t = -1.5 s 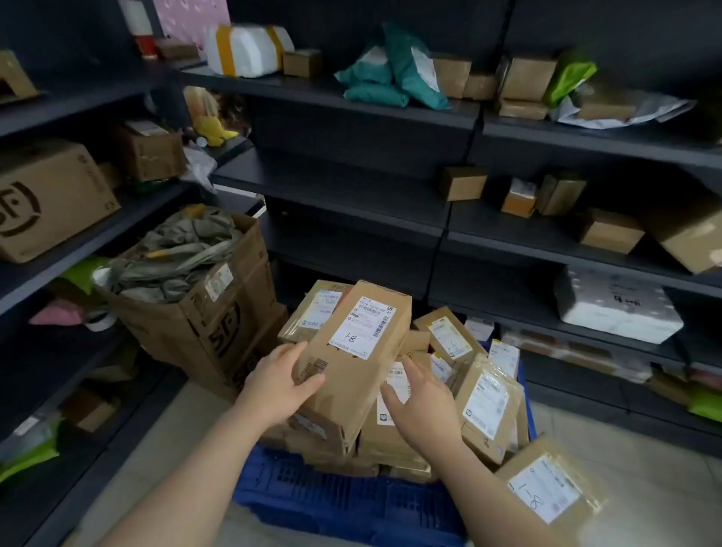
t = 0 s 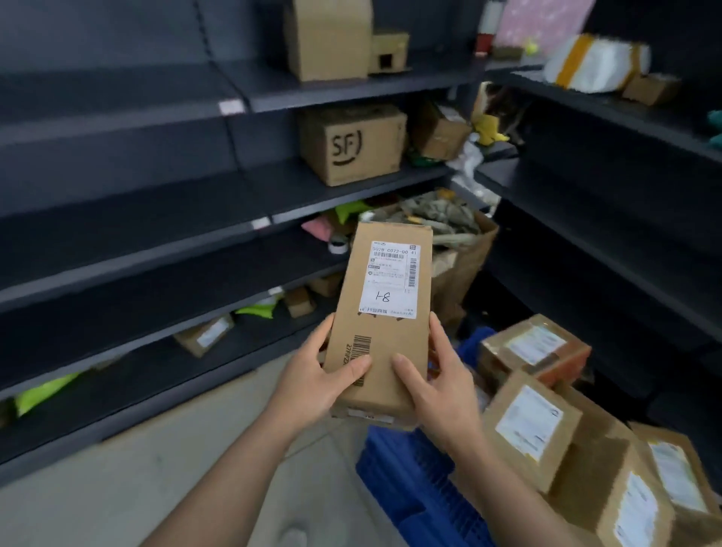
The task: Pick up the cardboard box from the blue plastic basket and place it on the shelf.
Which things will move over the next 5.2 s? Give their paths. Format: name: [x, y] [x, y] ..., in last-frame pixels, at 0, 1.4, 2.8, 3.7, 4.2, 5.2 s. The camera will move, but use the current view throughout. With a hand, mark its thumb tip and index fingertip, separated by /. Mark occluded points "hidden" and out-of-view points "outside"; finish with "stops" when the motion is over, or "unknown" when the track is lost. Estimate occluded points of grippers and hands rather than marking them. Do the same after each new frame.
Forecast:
long narrow cardboard box: [384, 319] outside outside outside stops
left hand: [371, 358]/[343, 307] outside outside outside outside [367, 415]/[386, 393]
right hand: [392, 355]/[423, 310] outside outside outside [9, 437]/[51, 404] [411, 485]/[449, 475]

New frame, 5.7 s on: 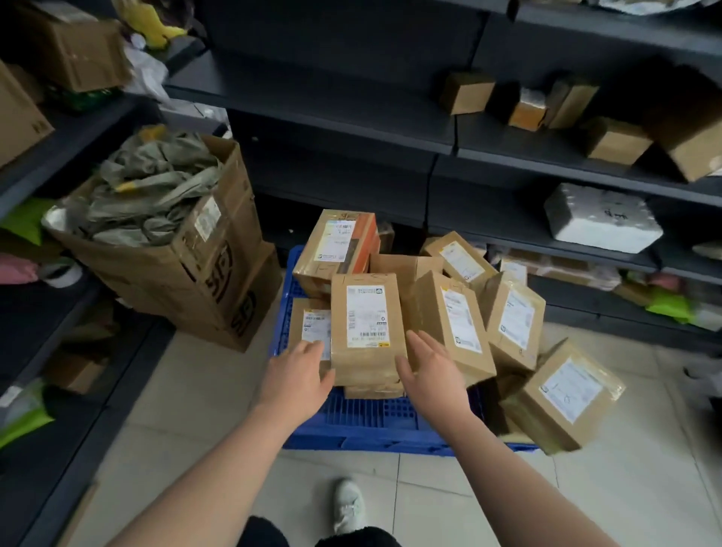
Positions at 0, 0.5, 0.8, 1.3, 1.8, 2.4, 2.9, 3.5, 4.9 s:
small cardboard box with white label: [367, 328] [369, 322] [354, 320] [165, 368] outside outside outside outside outside
left hand: [335, 364]/[324, 342] [362, 351]/[341, 313] [347, 357]/[330, 315] [160, 427]/[84, 394] outside outside outside outside outside
right hand: [399, 352]/[409, 326] [381, 350]/[402, 313] [369, 349]/[388, 304] [194, 405]/[197, 333] outside outside outside outside outside

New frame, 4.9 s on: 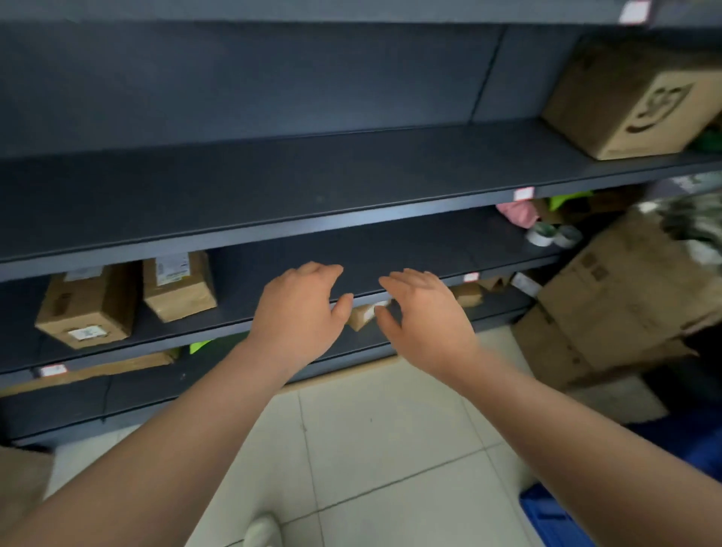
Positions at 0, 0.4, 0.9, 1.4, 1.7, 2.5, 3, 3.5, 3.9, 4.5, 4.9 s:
cardboard box with orange print: outside outside outside outside outside outside outside outside outside [341, 207] [79, 221]
left hand: [351, 287]/[344, 256] outside/[696, 291] outside outside outside outside outside outside outside [352, 265]/[251, 157] [26, 244]/outside
right hand: [378, 303]/[380, 275] outside outside outside outside outside outside outside outside [406, 247]/[411, 154] [92, 217]/[93, 150]

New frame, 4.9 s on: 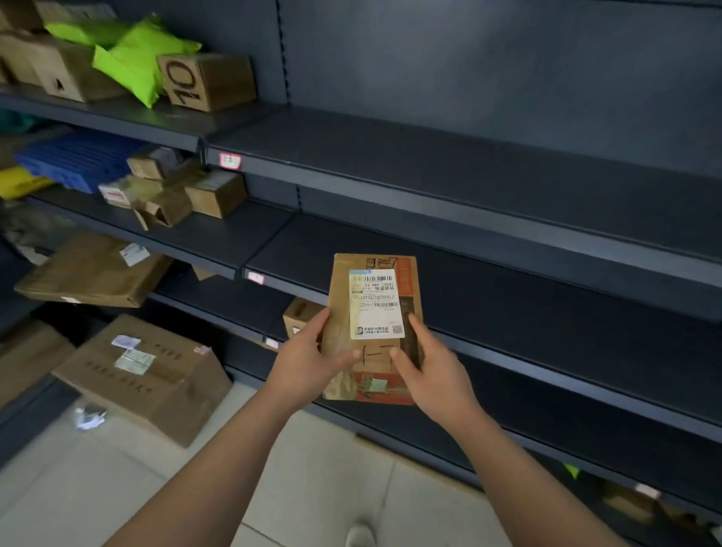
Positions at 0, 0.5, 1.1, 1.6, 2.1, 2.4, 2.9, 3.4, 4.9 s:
cardboard box with orange print: [373, 325] [322, 262] [313, 239] [313, 233] [336, 297] stops
left hand: [364, 349]/[330, 300] [310, 270]/[287, 247] [296, 246]/[292, 226] [298, 237]/[298, 220] [349, 259]/[356, 244] [467, 369]/[468, 350] outside outside outside
right hand: [393, 345]/[407, 304] [332, 262]/[345, 243] [319, 241]/[333, 230] [323, 234]/[333, 223] [382, 284]/[404, 273] [514, 409]/[552, 396] outside unknown

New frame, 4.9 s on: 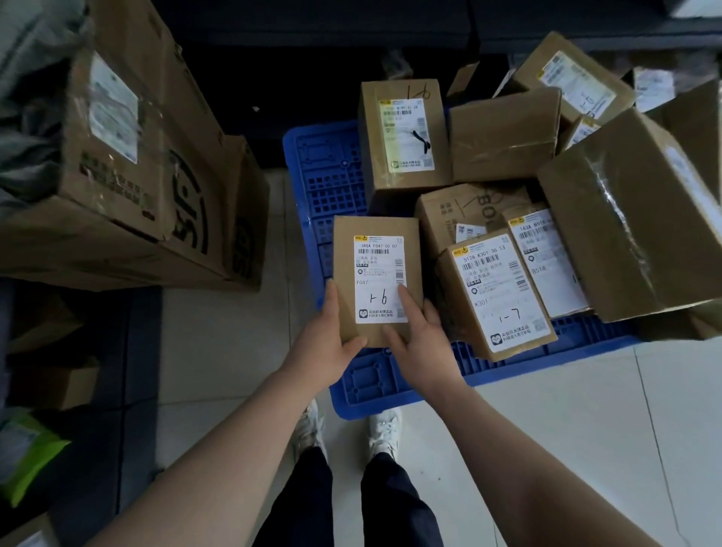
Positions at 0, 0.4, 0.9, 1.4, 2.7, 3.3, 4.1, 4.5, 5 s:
cardboard box marked 1-6: [378, 280] [341, 279] [162, 373] hidden hidden hidden hidden hidden hidden
left hand: [365, 334]/[327, 272] [322, 357]/[265, 268] outside unknown
right hand: [388, 323]/[403, 281] [351, 337]/[370, 279] outside/[157, 410] unknown

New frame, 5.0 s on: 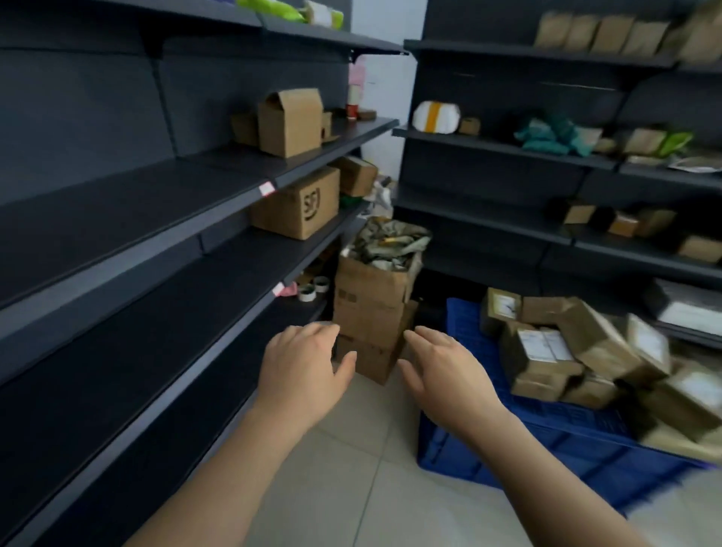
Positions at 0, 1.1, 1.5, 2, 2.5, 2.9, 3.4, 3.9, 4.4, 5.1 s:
taped cardboard box marked 1-8: [596, 338] [596, 338] [596, 338] [610, 340] [591, 299] [504, 308] [334, 438] [186, 520] [91, 533] [57, 525]
left hand: [358, 348]/[342, 325] [568, 315]/[558, 306] [594, 329]/[576, 320] [627, 339]/[602, 321] [617, 308]/[578, 276] [545, 327]/[494, 292] [390, 456]/[322, 441] [222, 525]/[163, 537] outside [73, 545]/outside
right hand: [398, 353]/[401, 324] [629, 328]/[637, 330] [637, 333]/[660, 340] [638, 340]/[641, 337] [629, 304]/[626, 287] [554, 316]/[542, 291] [386, 431]/[358, 407] [222, 498]/[195, 490] [124, 513]/[107, 505] [87, 513]/[78, 502]

